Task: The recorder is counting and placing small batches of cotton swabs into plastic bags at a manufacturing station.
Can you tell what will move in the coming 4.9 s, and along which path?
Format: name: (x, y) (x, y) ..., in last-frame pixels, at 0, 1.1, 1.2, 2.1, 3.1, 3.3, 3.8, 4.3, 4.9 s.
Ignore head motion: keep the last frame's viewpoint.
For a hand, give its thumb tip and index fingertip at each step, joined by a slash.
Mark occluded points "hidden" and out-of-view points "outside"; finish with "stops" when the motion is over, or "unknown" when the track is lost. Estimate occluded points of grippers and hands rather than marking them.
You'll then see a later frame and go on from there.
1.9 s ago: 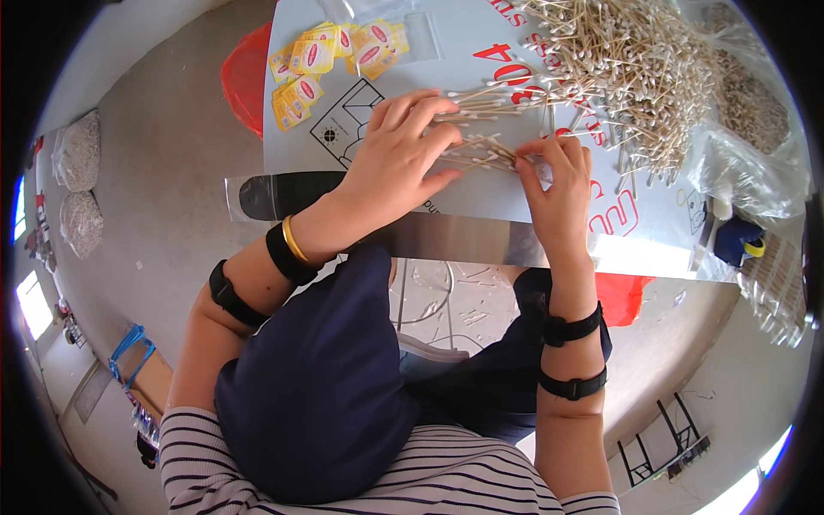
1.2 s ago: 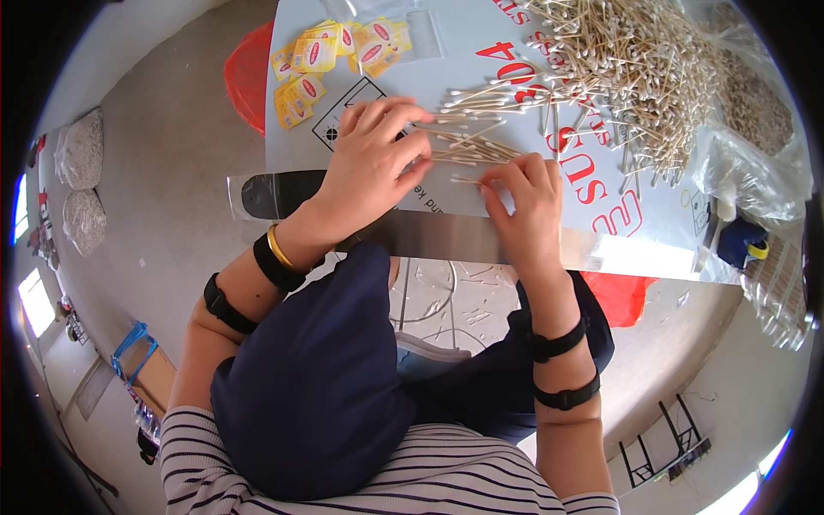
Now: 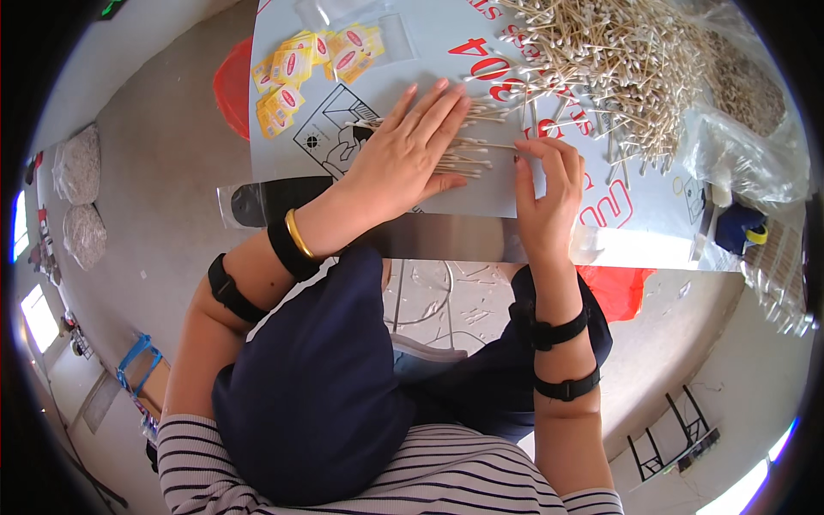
small batch of cotton swabs: (451, 142) (456, 135) (462, 134) (412, 129) (438, 144) (426, 144) (426, 142) (430, 143) (435, 148)
left hand: (462, 183)/(466, 104) (463, 187)/(468, 105) (463, 188)/(469, 110) (422, 183)/(393, 101) (473, 134)/(444, 55) (404, 108)/(387, 40) (425, 164)/(416, 88) (433, 174)/(398, 86) (422, 214)/(399, 120)
right hand: (518, 163)/(520, 144) (498, 117)/(509, 68) (497, 111)/(504, 65) (410, 164)/(449, 90) (411, 189)/(430, 121) (409, 188)/(436, 119) (413, 179)/(439, 114) (467, 130)/(488, 79) (491, 150)/(494, 144)

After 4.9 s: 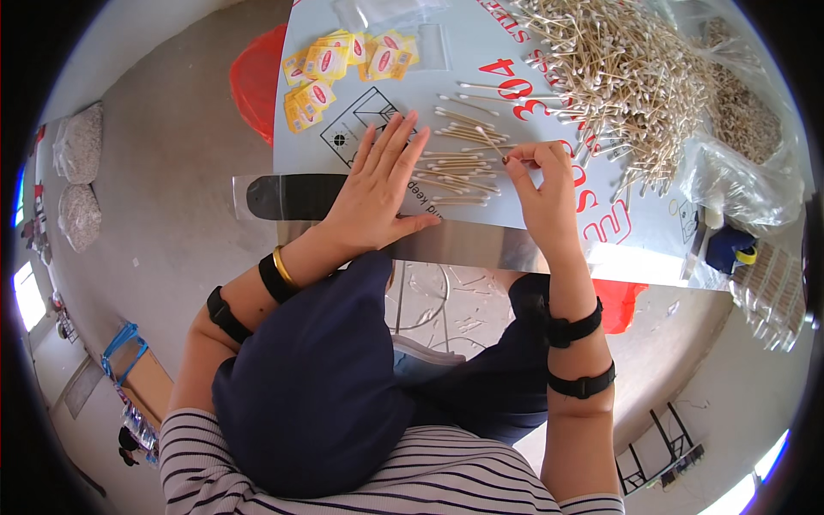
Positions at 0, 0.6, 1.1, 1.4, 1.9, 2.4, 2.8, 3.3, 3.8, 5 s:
single wooden cotton swab: (492, 143) (494, 193) (469, 207) (473, 218) (567, 285) hidden hidden hidden hidden hidden
left hand: (438, 220)/(425, 129) (438, 217)/(425, 129) (444, 208)/(443, 197) (439, 214)/(440, 211) (421, 252)/(416, 231) (414, 206)/(410, 160) (395, 194)/(397, 174) (406, 196)/(401, 186) (404, 177)/(409, 167) (421, 172)/(422, 168)
right hand: (507, 164)/(510, 159) (514, 216)/(524, 210) (494, 229)/(504, 227) (491, 234)/(495, 223) (573, 287)/(574, 285) (513, 235)/(518, 219) (458, 198)/(457, 185) (466, 193)/(466, 185) (483, 191)/(483, 182) (513, 175)/(512, 169)

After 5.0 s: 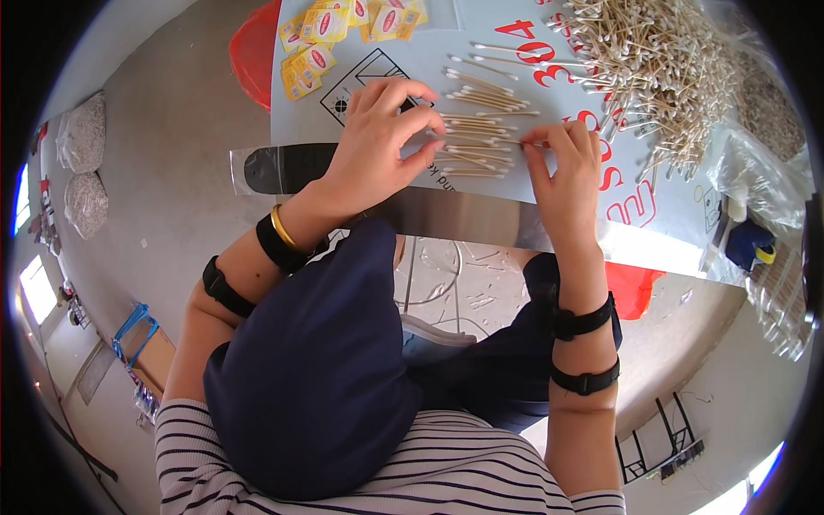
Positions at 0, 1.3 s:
left hand: (431, 140)/(432, 135) (449, 193)/(463, 116)
right hand: (532, 147)/(531, 139) (504, 185)/(507, 175)

